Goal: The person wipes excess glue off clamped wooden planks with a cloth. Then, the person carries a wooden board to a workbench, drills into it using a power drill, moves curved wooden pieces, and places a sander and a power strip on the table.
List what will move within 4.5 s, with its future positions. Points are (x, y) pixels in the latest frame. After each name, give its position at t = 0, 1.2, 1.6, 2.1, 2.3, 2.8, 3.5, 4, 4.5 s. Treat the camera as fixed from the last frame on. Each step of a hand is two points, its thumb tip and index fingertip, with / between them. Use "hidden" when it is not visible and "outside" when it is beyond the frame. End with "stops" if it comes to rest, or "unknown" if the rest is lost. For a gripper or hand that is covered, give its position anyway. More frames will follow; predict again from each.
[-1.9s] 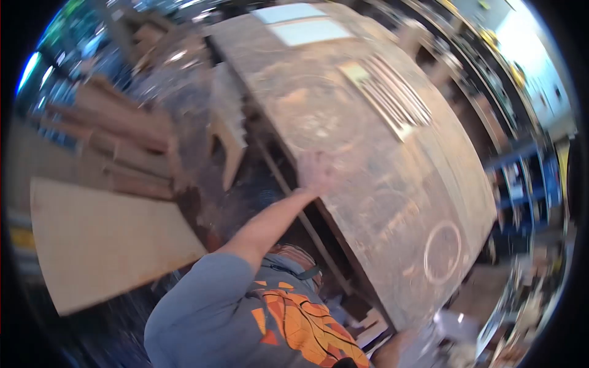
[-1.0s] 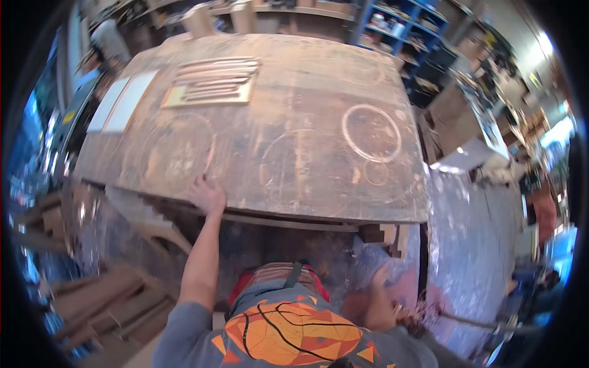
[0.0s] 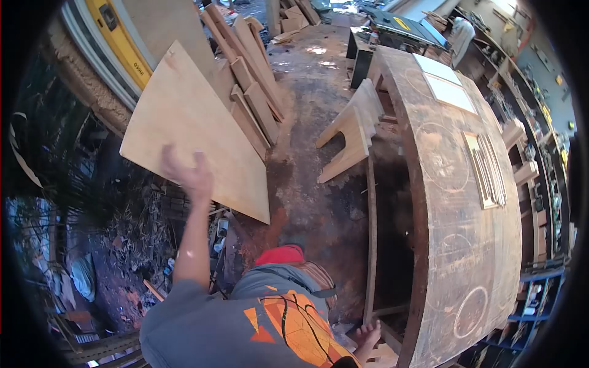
large thin wooden board: (198, 138) (307, 140) (328, 195) (420, 278) (426, 296) (445, 337) (442, 362) (465, 360) (495, 321)
left hand: (201, 155)/(173, 147) (281, 191)/(290, 197) (305, 235)/(313, 240) (345, 283)/(353, 282) (364, 299)/(371, 295) (396, 349)/(400, 341) outside outside (485, 353)/(483, 349)
right hand: (376, 321)/(372, 321) (320, 119)/(319, 116) (352, 320)/(360, 284) outside outside outside outside outside outside

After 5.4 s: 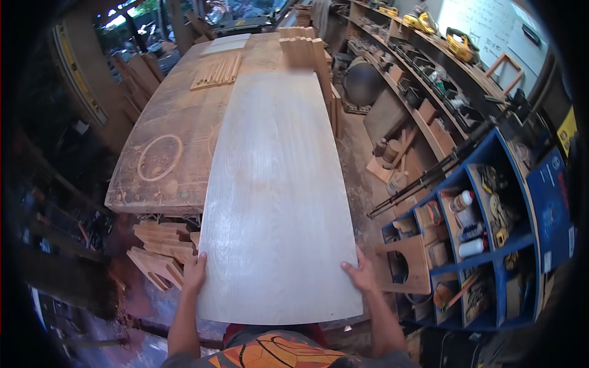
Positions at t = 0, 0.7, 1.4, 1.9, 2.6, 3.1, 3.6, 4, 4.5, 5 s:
large thin wooden board: (276, 189) (254, 178) (248, 176) (248, 160) (243, 140) (244, 136) (243, 130) (243, 135) (245, 134) (244, 143)
left hand: (203, 253)/(204, 258) (181, 235)/(180, 241) (175, 244)/(174, 248) (180, 224)/(172, 216) (208, 204)/(200, 198) (182, 217)/(167, 207) (181, 213)/(173, 197) (175, 207)/(174, 195) (180, 205)/(174, 193) (183, 204)/(175, 195)
right hand: (343, 264)/(350, 245) (312, 242)/(319, 226) (303, 238)/(312, 220) (300, 217)/(314, 205) (294, 195)/(303, 186) (294, 217)/(307, 198) (295, 214)/(305, 198) (292, 207)/(302, 199) (291, 202)/(300, 188) (291, 220)/(304, 204)

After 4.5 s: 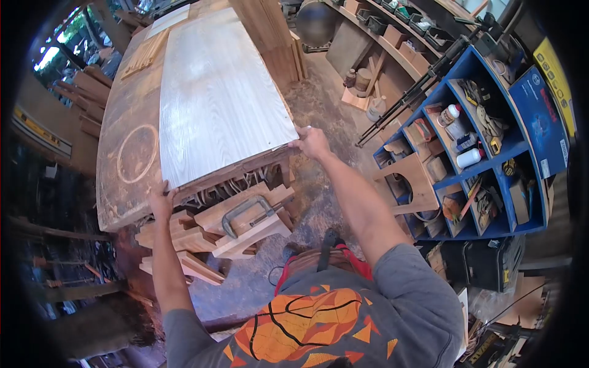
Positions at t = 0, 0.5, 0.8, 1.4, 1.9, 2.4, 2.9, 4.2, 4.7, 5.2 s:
large thin wooden board: (216, 97) (219, 105) (212, 84) stops
yellow cordless drill: (511, 167) (511, 167) (511, 167) (511, 167) (510, 170) (513, 195) (483, 165) (403, 52) (348, 36) (305, 25)
left hand: (176, 191)/(165, 182) (178, 189)/(166, 183) (201, 219)/(185, 217) (339, 228)/(328, 222) (359, 215)/(350, 211) (389, 173)/(383, 168) (371, 130)/(368, 127) (415, 10)/(415, 11) (392, 34)/(391, 37) (372, 43)/(371, 45)
right hand: (291, 145)/(295, 129) (296, 164)/(305, 144) (389, 219)/(394, 209) (518, 174)/(519, 164) (519, 174)/(520, 166) (517, 204)/(521, 186) (480, 164)/(483, 157) (405, 50)/(412, 49) (344, 26)/(348, 32) (306, 15)/(308, 21)

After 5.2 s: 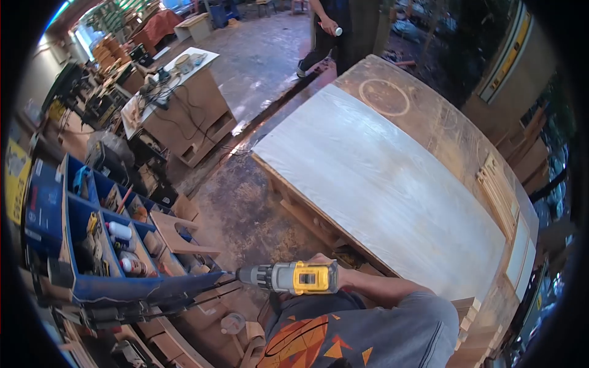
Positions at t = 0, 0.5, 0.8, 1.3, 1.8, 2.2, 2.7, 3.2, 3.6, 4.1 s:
yellow cordless drill: (299, 278) (334, 227) (363, 236) (369, 268) (361, 323) (369, 326) (372, 301) (381, 294) (385, 293) (382, 279)
small dark screw: hidden hidden hidden (391, 189) (391, 189) (389, 188) (387, 185) (384, 182) (391, 186) (383, 172)
left hand: (216, 330)/(220, 332) (225, 240)/(220, 237) (269, 172)/(279, 169) (339, 164)/(342, 158) (401, 193)/(401, 190) (375, 202)/(381, 197) (370, 188)/(369, 184) (383, 188)/(384, 191) (392, 191)/(396, 190) (383, 175)/(389, 174)
right hand: (304, 293)/(293, 279) (340, 247)/(334, 234) (348, 248)/(352, 226) (339, 267)/(349, 260) (341, 320)/(352, 319) (346, 321)/(355, 319) (349, 300)/(366, 297) (366, 295)/(380, 289) (365, 296)/(378, 290) (357, 279)/(374, 269)

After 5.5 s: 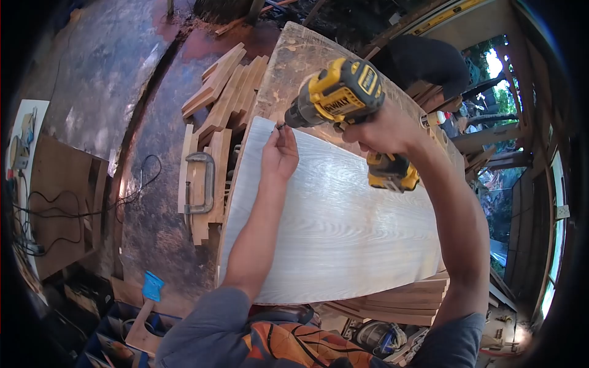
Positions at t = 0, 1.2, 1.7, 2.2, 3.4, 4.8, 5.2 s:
yellow cordless drill: (341, 95) (319, 85) (310, 88) (317, 84) (325, 75) (322, 68) (322, 68)
left hand: (274, 130)/(279, 124) (255, 167)/(249, 161) (255, 167)/(244, 160) (255, 168)/(252, 163) (256, 156)/(231, 150) (381, 258)/(375, 238) (485, 158)/(458, 136)
right hand: (352, 135)/(343, 120) (338, 118)/(333, 110) (334, 118)/(325, 110) (353, 123)/(343, 105) (335, 143)/(349, 135) (314, 348)/(310, 346) (337, 347)/(334, 346)

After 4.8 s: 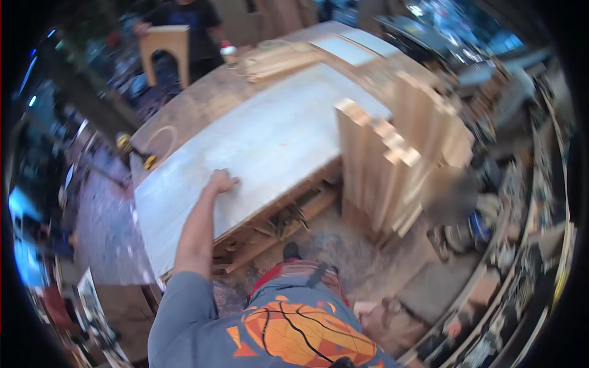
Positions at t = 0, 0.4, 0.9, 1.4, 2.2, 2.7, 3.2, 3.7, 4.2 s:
pair of arched wooden pieces: (166, 46) (166, 46) (176, 62) (167, 76) (484, 330) (441, 282) (419, 233) (417, 220) (427, 215)
left hand: (239, 176)/(225, 170) (142, 83)/(151, 90) (140, 56)/(151, 58) (153, 41)/(166, 38) outside/(505, 332) (436, 278)/(433, 272) (390, 253)/(381, 247) (375, 256)/(362, 252) (435, 219)/(429, 200)
right hand: (358, 306)/(358, 306) (377, 290)/(376, 290) (359, 280)/(363, 281) (412, 206)/(416, 207) (517, 342)/(516, 308) (458, 263)/(448, 255) (435, 225)/(425, 225) (429, 219)/(421, 218) (425, 221)/(417, 221)

